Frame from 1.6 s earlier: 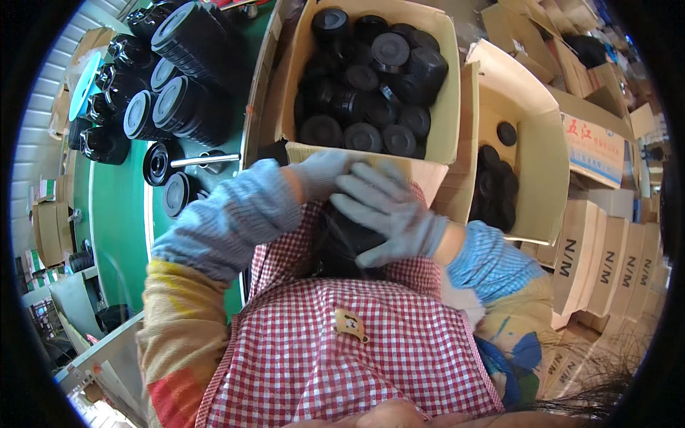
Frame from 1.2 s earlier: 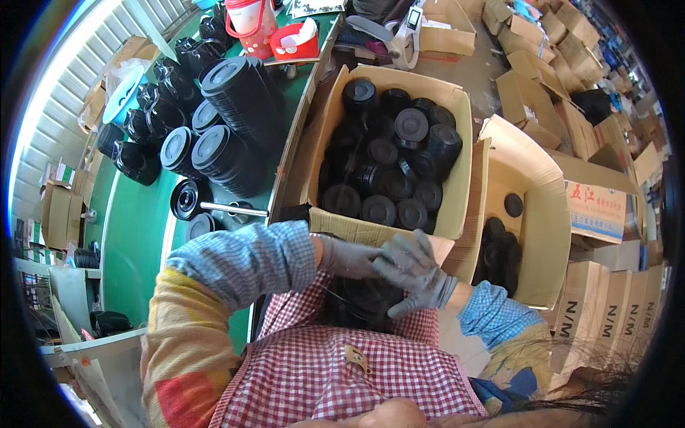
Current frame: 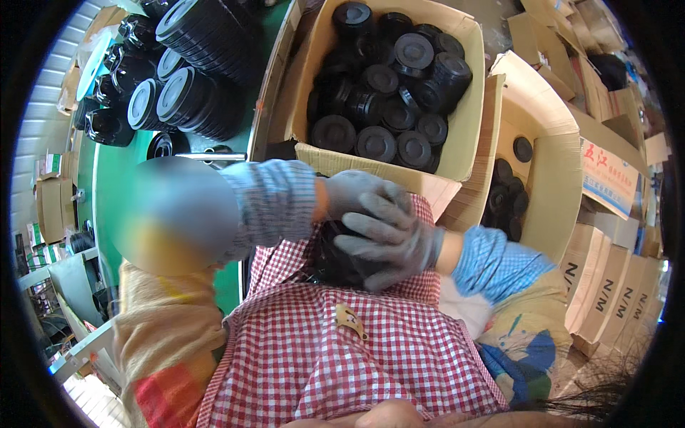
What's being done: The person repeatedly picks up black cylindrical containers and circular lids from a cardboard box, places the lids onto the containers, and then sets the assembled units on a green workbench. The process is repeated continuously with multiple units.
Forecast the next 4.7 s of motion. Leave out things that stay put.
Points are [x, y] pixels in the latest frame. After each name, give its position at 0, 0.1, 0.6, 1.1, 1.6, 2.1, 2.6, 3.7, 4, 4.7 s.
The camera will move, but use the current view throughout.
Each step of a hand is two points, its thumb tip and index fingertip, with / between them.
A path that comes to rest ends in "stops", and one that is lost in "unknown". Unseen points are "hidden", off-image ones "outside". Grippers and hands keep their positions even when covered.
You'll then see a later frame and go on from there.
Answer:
black thermos jug: [342, 265] [349, 264] [355, 259] [351, 284] [142, 216] [106, 167] [108, 153] stops
black thermos jug: hidden hidden hidden hidden hidden [109, 305] [109, 305] [48, 232] [211, 232] [347, 257]
round black lid: [348, 241] [354, 246] [362, 235] [376, 274] hidden hidden hidden hidden hidden hidden
left hand: [384, 215]/[388, 209] [382, 228]/[402, 233] [369, 174]/[368, 171] [286, 250]/[293, 261] [164, 250]/[162, 247] [122, 171]/[115, 177] [97, 246]/[87, 264] [72, 229]/[62, 233] [205, 244]/[191, 244] [304, 233]/[321, 231]
right hand: [359, 283]/[334, 247] [362, 281]/[333, 247] [407, 171]/[413, 135] [383, 268]/[378, 233] [343, 233]/[334, 205] [398, 200]/[395, 180] [386, 193]/[386, 179] [389, 213]/[386, 186] [395, 231]/[392, 192] [381, 263]/[383, 235]

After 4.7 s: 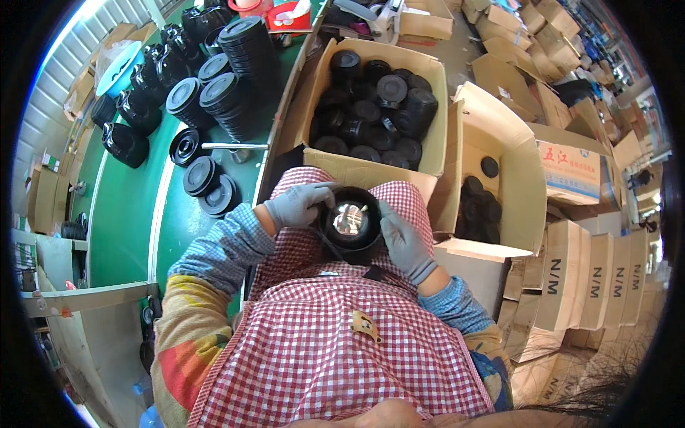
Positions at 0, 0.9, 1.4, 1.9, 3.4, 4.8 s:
round black lid: [200, 175] [188, 170] [210, 193] [196, 193] stops
round black lid: [185, 144] [185, 144] [185, 144] [188, 151] [356, 205] [365, 192]
left hand: [312, 211]/[327, 207] [160, 181]/[177, 169] [187, 191]/[200, 188] [178, 157]/[173, 170] [338, 192]/[353, 195] [353, 189]/[360, 186]
right hand: [381, 223]/[380, 206] [392, 174]/[389, 155] [384, 190]/[378, 176] [386, 191]/[381, 177] [375, 222]/[365, 203] [376, 189]/[364, 188]

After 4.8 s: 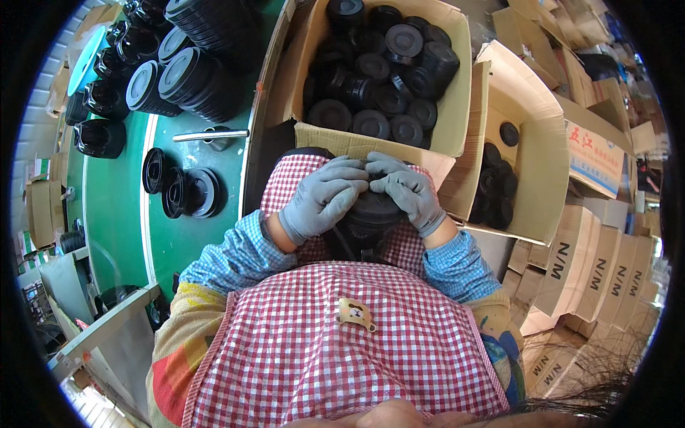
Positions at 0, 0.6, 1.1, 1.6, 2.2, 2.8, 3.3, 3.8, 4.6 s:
black thermos jug: [364, 230] [357, 223] [350, 218] [359, 208] [358, 209] [357, 210] [333, 225] [326, 229] [360, 211]
round black lid: [370, 201] [361, 195] [350, 201] [372, 185] [366, 187] [362, 189] hidden hidden [366, 192]
left hand: [355, 196]/[364, 186] [355, 171]/[366, 140] [382, 157]/[371, 155] [381, 165]/[393, 159] [401, 183]/[407, 173] [381, 148]/[394, 152] [387, 173]/[389, 161] [394, 177]/[386, 170] [346, 109]/[351, 114]
right hand: [384, 189]/[369, 186] [370, 203]/[370, 155] [347, 235]/[322, 172] [370, 217]/[337, 163] [326, 247]/[288, 202] [374, 217]/[345, 165] [334, 233]/[300, 199] [327, 240]/[300, 212] [363, 155]/[354, 133]

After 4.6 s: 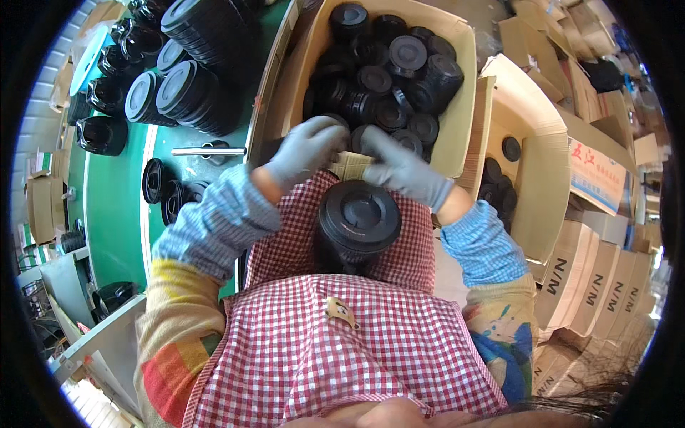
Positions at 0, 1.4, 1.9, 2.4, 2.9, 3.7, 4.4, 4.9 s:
black thermos jug: [353, 235] [116, 199] [125, 204] [237, 213] [359, 235] [340, 251] stops
round black lid: [360, 216] [124, 172] [129, 172] [279, 225] [364, 220] [340, 241] stops
metal T-handle wrench: [212, 152] [212, 152] [212, 152] [212, 152] [208, 151] [341, 217] [353, 226] [347, 219]
left hand: [343, 130]/[348, 135] [123, 250]/[123, 242] [130, 245]/[130, 235] [212, 227]/[226, 222] [215, 156]/[216, 132] [317, 218]/[319, 195] [339, 217]/[348, 204] [365, 192]/[356, 193]
right hand: [358, 181]/[351, 155] [329, 199]/[327, 176] [332, 202]/[327, 181] [244, 254]/[235, 142] [365, 203]/[357, 191] [369, 230]/[364, 198] [374, 247]/[370, 209] [351, 260]/[334, 208]

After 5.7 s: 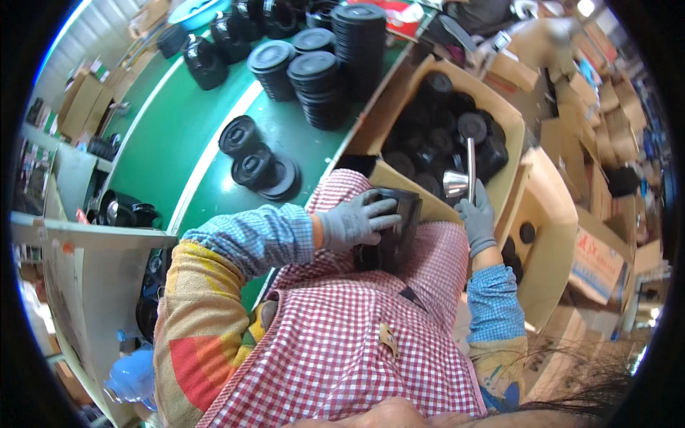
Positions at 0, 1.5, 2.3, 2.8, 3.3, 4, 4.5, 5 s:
black thermos jug: [387, 230] [233, 51] stops
black thermos jug: [126, 211] [126, 211] [128, 166] [392, 180] [416, 259] [412, 253] [420, 253] [420, 253]
round black lid: [238, 135] [238, 135] [238, 135] [238, 135] [238, 135] [232, 137] [219, 129] [441, 193]
metal T-handle wrench: [467, 180] [306, 138] stops
left hand: [360, 242]/[370, 241] [221, 100]/[202, 87] [142, 166]/[128, 161] [361, 209]/[368, 198] [401, 293]/[409, 283] [221, 147]/[214, 143] [209, 152]/[211, 147] [423, 188]/[442, 163]
right hand: [463, 202]/[471, 179] [437, 220]/[439, 207] [444, 226]/[444, 212] [471, 246]/[477, 222] [430, 250]/[435, 230] [422, 263]/[423, 233] [455, 236]/[456, 219] [471, 209]/[456, 190]

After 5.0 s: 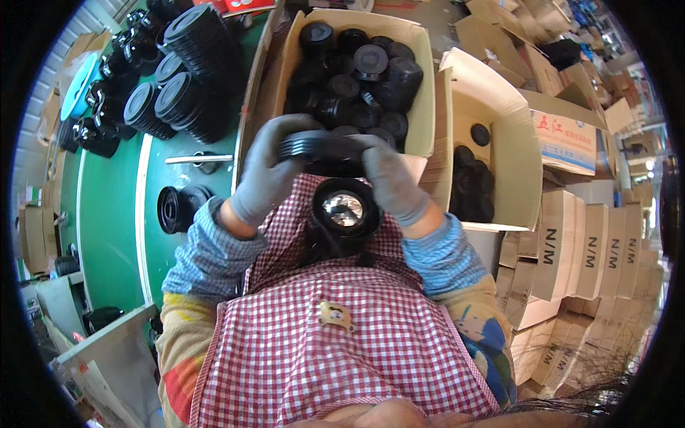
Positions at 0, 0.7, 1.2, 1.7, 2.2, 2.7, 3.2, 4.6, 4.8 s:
black thermos jug: [341, 217] [344, 227] [342, 232] [348, 233] [346, 232] [359, 235] [355, 221] [335, 234] [313, 242]
round black lid: [324, 151] [350, 209] [348, 213] [354, 208] [351, 210] [358, 215] [353, 196] [342, 212] hidden
left hand: [305, 155]/[309, 120] [341, 195]/[347, 193] [338, 203]/[345, 201] [341, 219]/[349, 202] [341, 206]/[348, 200] [366, 258]/[373, 191] [352, 222]/[344, 161] [364, 199]/[377, 193] [381, 182]/[384, 181]
right hand: [360, 152]/[340, 138] [367, 210]/[365, 211] [362, 210]/[367, 213] [364, 225]/[354, 196] [361, 228]/[353, 198] [371, 192]/[362, 167] [364, 206]/[348, 177] [344, 239]/[323, 207] [323, 247]/[298, 208]

